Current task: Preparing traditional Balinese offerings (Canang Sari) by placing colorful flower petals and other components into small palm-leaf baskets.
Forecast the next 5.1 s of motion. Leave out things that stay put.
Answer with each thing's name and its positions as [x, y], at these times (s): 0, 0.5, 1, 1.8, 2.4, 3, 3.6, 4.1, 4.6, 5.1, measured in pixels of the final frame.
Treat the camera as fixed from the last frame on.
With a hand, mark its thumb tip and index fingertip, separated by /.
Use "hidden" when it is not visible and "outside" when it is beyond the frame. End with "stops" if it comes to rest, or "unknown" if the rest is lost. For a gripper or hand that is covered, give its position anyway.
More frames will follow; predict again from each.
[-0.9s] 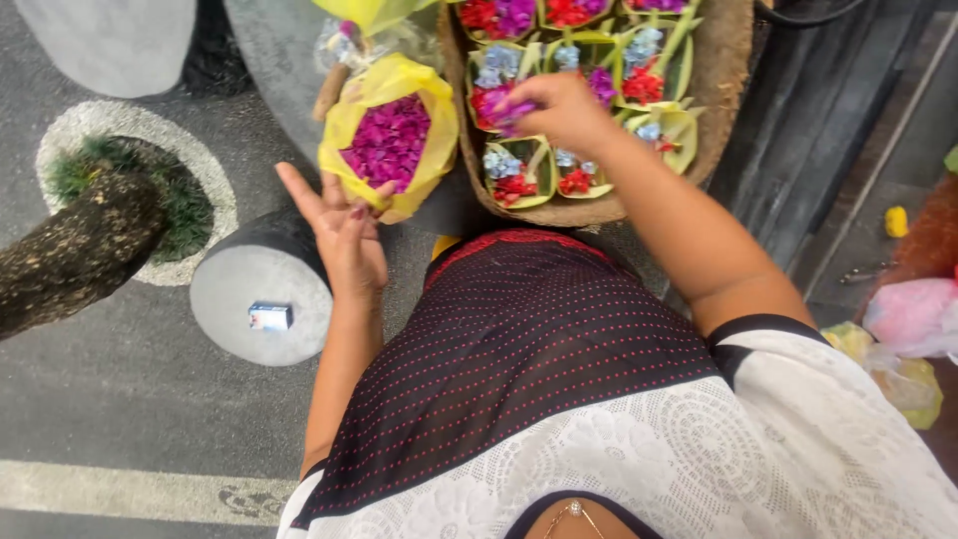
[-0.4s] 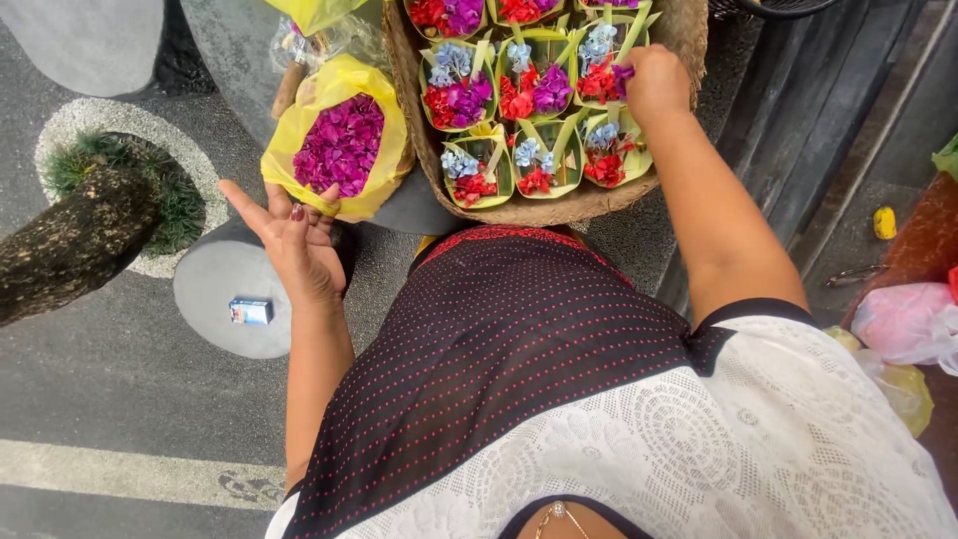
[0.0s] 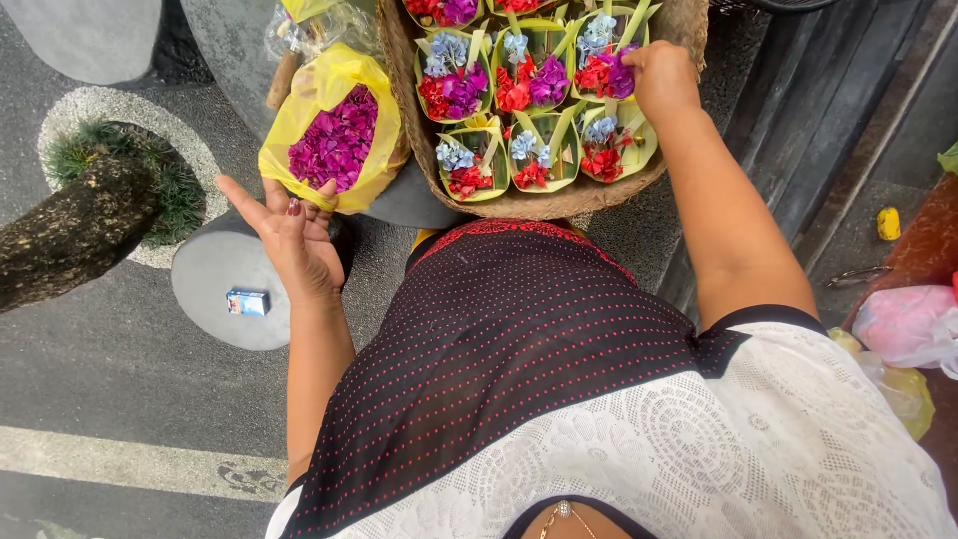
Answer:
yellow plastic bag of purple petals: [332, 132] [319, 138] [293, 151] [349, 141] [324, 141] [317, 154] [369, 148] [375, 139] [343, 150] [333, 155]
pinch of purple petals: hidden hidden hidden hidden hidden [330, 150] [575, 178] [583, 171] [541, 173] [541, 173]
left hand: [299, 202]/[223, 178] [318, 218]/[236, 183] [295, 235]/[233, 198] [325, 203]/[254, 161] [323, 222]/[244, 175] [307, 225]/[235, 179] [337, 204]/[260, 157] [343, 197]/[262, 149] [334, 232]/[257, 179] [308, 232]/[239, 183]
right hand: [636, 66]/[625, 56] [416, 120]/[399, 123] [355, 147]/[354, 141] [516, 163]/[507, 160] [374, 137]/[360, 137] [371, 145]/[356, 142] [585, 177]/[576, 171] [599, 166]/[585, 154] [385, 153]/[371, 149] [375, 163]/[362, 154]

